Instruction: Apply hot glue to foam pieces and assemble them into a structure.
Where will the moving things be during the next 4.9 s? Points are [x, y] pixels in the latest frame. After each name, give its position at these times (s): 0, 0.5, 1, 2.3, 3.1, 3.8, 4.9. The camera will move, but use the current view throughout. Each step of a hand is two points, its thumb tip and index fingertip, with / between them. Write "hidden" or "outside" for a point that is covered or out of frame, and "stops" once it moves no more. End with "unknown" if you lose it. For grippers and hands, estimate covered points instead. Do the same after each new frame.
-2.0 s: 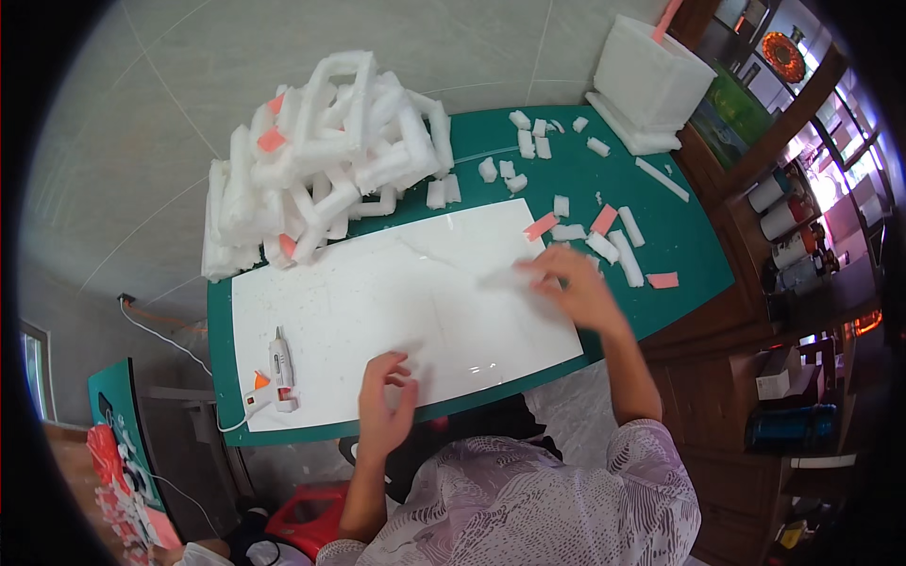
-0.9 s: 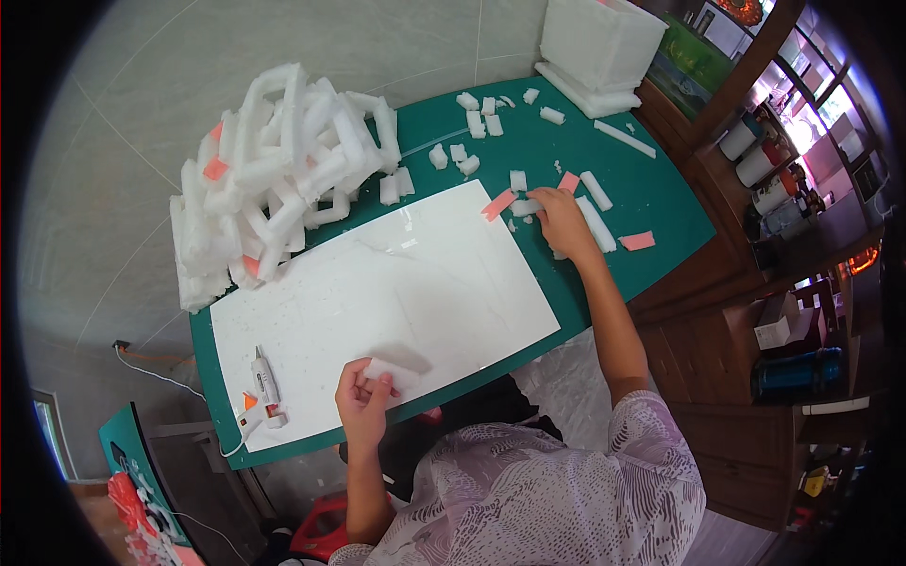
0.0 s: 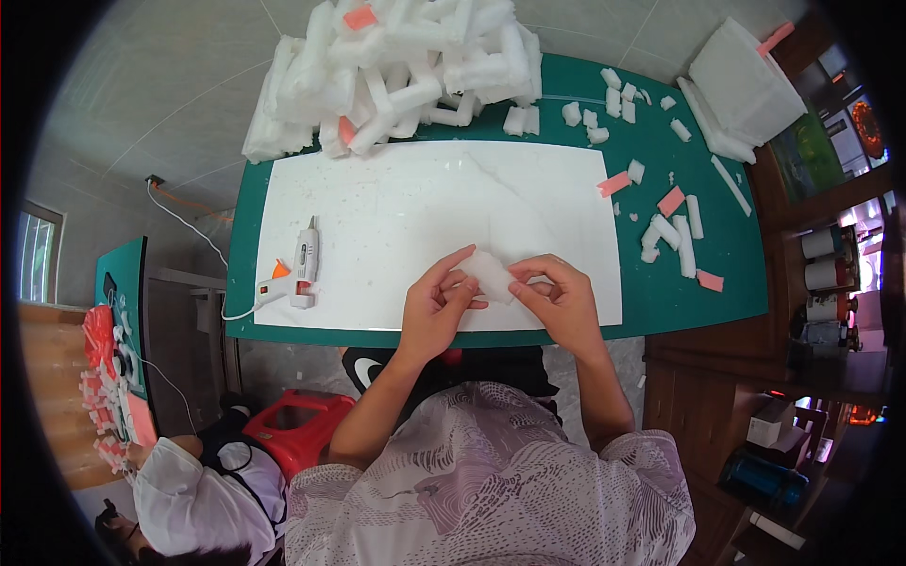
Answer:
short white foam block: [481, 277] [474, 276] [477, 280] [481, 303] [486, 309] [463, 312] [459, 307]
short white foam block: [494, 269] [486, 268] [480, 272] [489, 296] hidden hidden hidden
left hand: [471, 280]/[470, 247] [469, 277]/[466, 247] [459, 286]/[449, 257] [475, 316]/[474, 291] [488, 323]/[489, 297] [468, 314]/[465, 296] [464, 307]/[461, 292]
right hand: [510, 286]/[507, 267] [499, 288]/[496, 262] [497, 292]/[500, 259] [497, 309]/[499, 271] [500, 311]/[496, 278] [486, 308]/[483, 269] [484, 310]/[479, 284]

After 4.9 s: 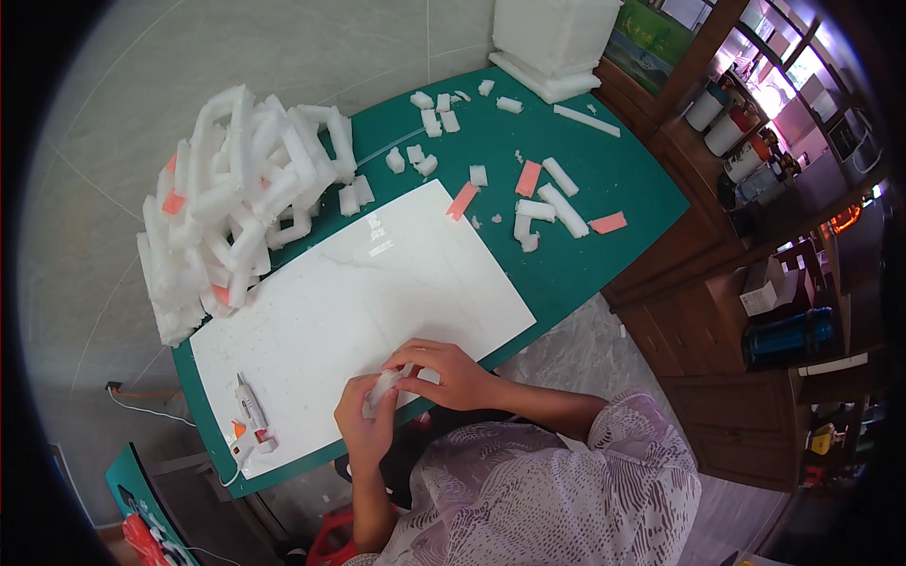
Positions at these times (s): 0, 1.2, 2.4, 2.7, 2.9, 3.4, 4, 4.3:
short white foam block: [381, 391] [391, 395] [367, 405] [365, 406] [367, 406] [366, 407] [370, 404] [373, 402]
long white foam strip: [563, 209] [563, 209] [563, 209] [560, 208] [563, 204] [586, 176] [540, 200] [491, 234]
left hand: [387, 386]/[378, 375] [395, 394]/[387, 379] [369, 408]/[353, 376] [361, 404]/[344, 381] [363, 404]/[345, 382] [359, 404]/[341, 384] [364, 404]/[348, 379] [366, 403]/[352, 375]
right hand: [400, 383]/[384, 363] [406, 383]/[397, 374] [486, 275]/[475, 242] [569, 226]/[574, 198] [570, 223]/[575, 197] [581, 209]/[591, 187] [552, 222]/[559, 201] [508, 250]/[510, 227]

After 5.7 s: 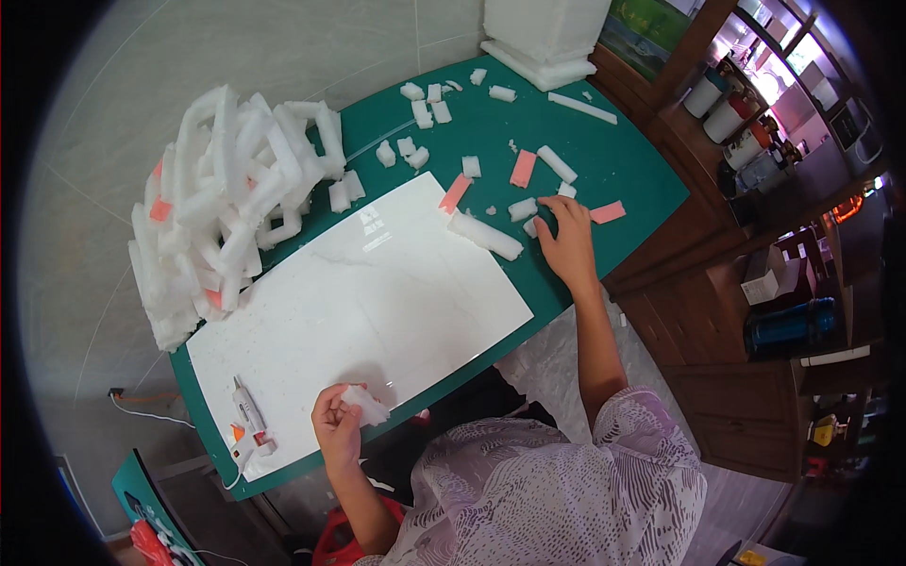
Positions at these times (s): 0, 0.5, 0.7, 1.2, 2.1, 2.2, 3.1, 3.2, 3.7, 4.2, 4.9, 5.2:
short white foam block: [364, 408] [366, 407] [368, 406] [369, 406] [369, 407] [369, 407] [370, 405] [372, 405] [376, 401] [381, 393] [351, 395] [351, 395]
short white foam block: [369, 399] [371, 398] [374, 397] [375, 397] [375, 399] [374, 399] [375, 396] [377, 397] [381, 392] [386, 383] [347, 386] [346, 389]
long white foam strip: [486, 236] [486, 236] [486, 236] [486, 236] [486, 236] [486, 236] [486, 236] [486, 236] [496, 237] [479, 230] [392, 297] [392, 297]
medium white foam strip: [556, 164] [556, 164] [556, 164] [558, 164] [487, 228] [488, 227] [493, 224] [493, 224] [503, 226] [491, 221] [403, 319] [403, 319]
small white foam piece: [566, 191] [566, 191] [568, 191] [566, 201] hidden hidden [533, 238] [534, 240] hidden hidden [528, 244] [528, 244]
small white foam piece: [522, 209] [522, 209] [522, 209] [522, 209] [496, 216] [495, 216] [503, 217] [503, 217] [505, 214] [502, 219] [497, 226] [497, 226]
tiny white foam chunk: [531, 226] [531, 226] [531, 226] [531, 226] [531, 226] [531, 226] [516, 258] [519, 259] hidden hidden [535, 266] [535, 266]
left hand: [355, 407]/[342, 382] [356, 405]/[343, 381] [359, 406]/[348, 380] [360, 406]/[348, 380] [360, 407]/[347, 380] [359, 407]/[346, 380] [361, 406]/[349, 380] [363, 406]/[351, 379] [370, 403]/[358, 377] [374, 395]/[360, 369] [341, 405]/[318, 392] [340, 412]/[317, 403]
right hand: [539, 220]/[542, 199] [552, 223]/[554, 205] [556, 214]/[559, 197] [563, 169]/[566, 153] [509, 230]/[498, 220] [513, 225]/[500, 220] [529, 248]/[521, 226] [529, 253]/[521, 226] [520, 248]/[513, 218] [508, 246]/[497, 217] [369, 394]/[346, 377] [367, 395]/[351, 380]

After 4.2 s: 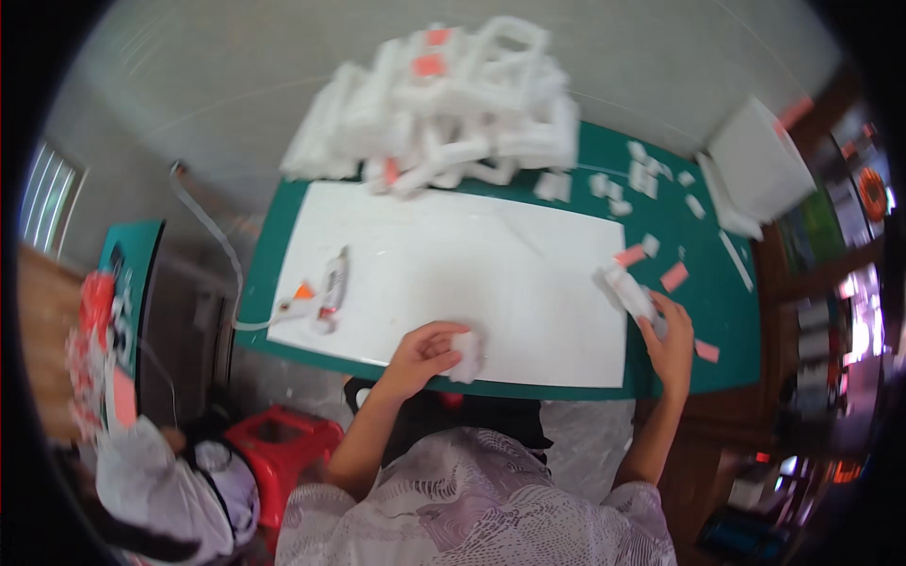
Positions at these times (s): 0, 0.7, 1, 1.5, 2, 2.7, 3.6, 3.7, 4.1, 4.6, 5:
white hot glue gun: [331, 290] [331, 290] [331, 290] [332, 291] [315, 299] [364, 319] stops
short white foam block: [462, 357] [446, 341] [448, 341] [440, 316] [390, 259] [393, 272] stops
short white foam block: [473, 352] [451, 331] [448, 333] [440, 306] [391, 249] [395, 264] stops
long white foam strip: [623, 293] [541, 292] stops
medium white foam strip: [637, 293] [537, 315] stops
left hand: [454, 354]/[460, 325] [435, 342]/[423, 317] [429, 348]/[419, 325] [293, 321]/[290, 290] [307, 333]/[298, 306] [333, 340]/[334, 319] stops
right hand: [634, 320]/[643, 293] [459, 351]/[452, 323] [455, 350]/[452, 328] [437, 325]/[439, 304] [386, 264]/[389, 247] [382, 280]/[383, 260] stops

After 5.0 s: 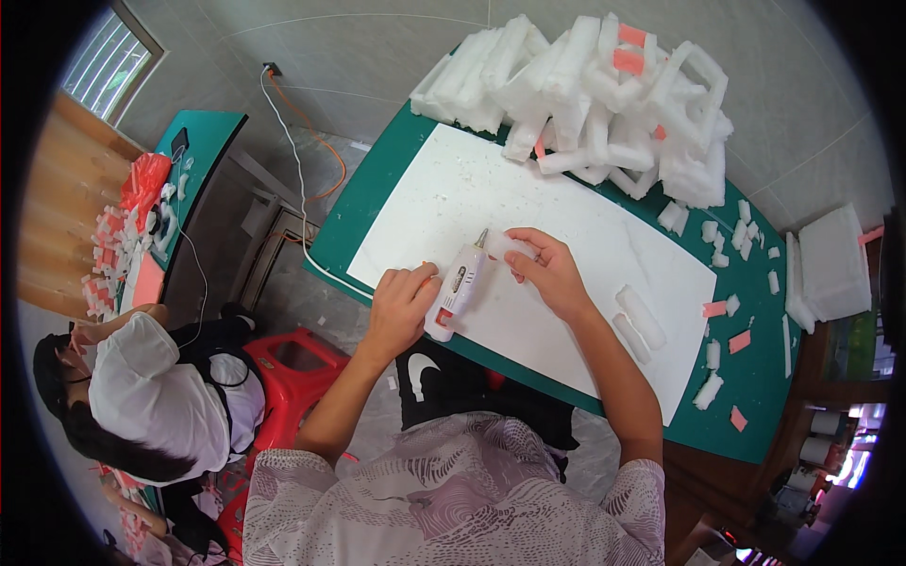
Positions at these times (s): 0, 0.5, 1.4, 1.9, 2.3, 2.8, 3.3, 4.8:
left hand: [421, 297]/[433, 280] [422, 297]/[433, 279] [440, 303]/[436, 277] [442, 306]/[439, 276] [448, 306]/[439, 278] [435, 304]/[441, 280] [448, 306]/[441, 277] [450, 309]/[445, 279]

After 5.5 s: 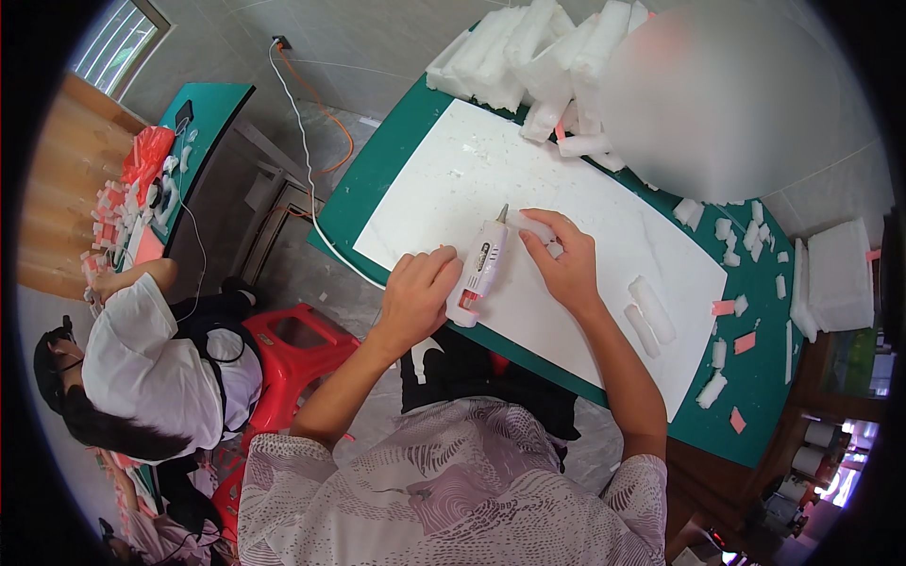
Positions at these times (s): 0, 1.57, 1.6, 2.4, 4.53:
left hand: [438, 285]/[452, 264] [456, 289]/[464, 266] [457, 290]/[463, 266] [453, 291]/[460, 271] [436, 283]/[447, 264]

